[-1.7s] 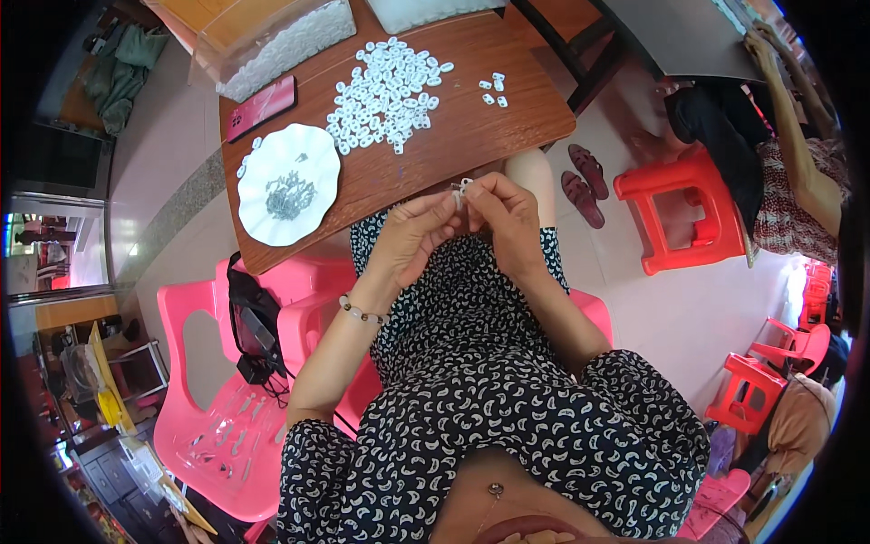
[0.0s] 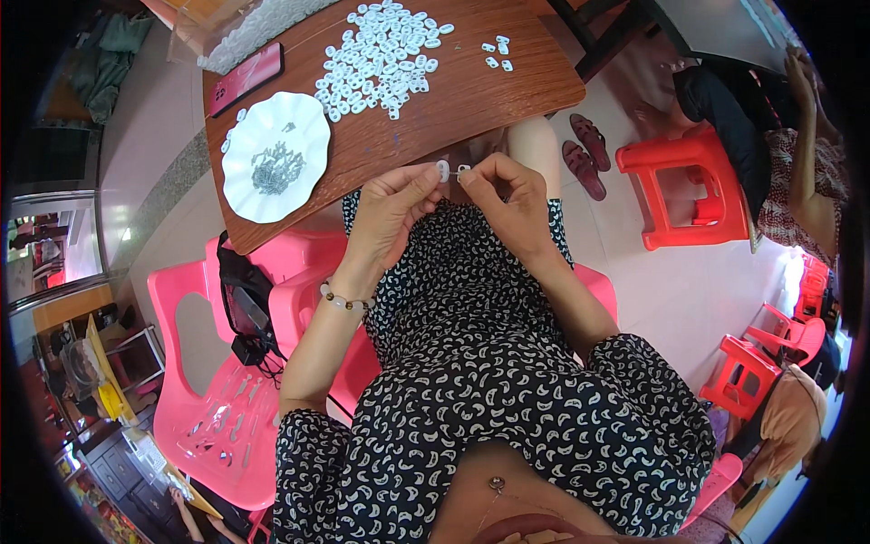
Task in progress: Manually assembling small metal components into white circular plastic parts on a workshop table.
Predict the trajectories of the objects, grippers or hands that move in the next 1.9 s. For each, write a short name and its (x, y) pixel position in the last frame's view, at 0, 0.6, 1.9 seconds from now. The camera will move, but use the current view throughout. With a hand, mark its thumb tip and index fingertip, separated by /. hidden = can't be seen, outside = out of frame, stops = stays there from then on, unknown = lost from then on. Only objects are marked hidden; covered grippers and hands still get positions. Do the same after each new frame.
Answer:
white oval plastic part: (443, 170) (449, 177) (465, 192)
small white plastic insert with holes: (464, 170) (460, 177) (468, 198)
left hand: (429, 174)/(441, 172) (440, 179)/(445, 174) (453, 188)/(460, 201)
right hand: (468, 178)/(472, 188) (461, 188)/(466, 196) (465, 208)/(450, 174)

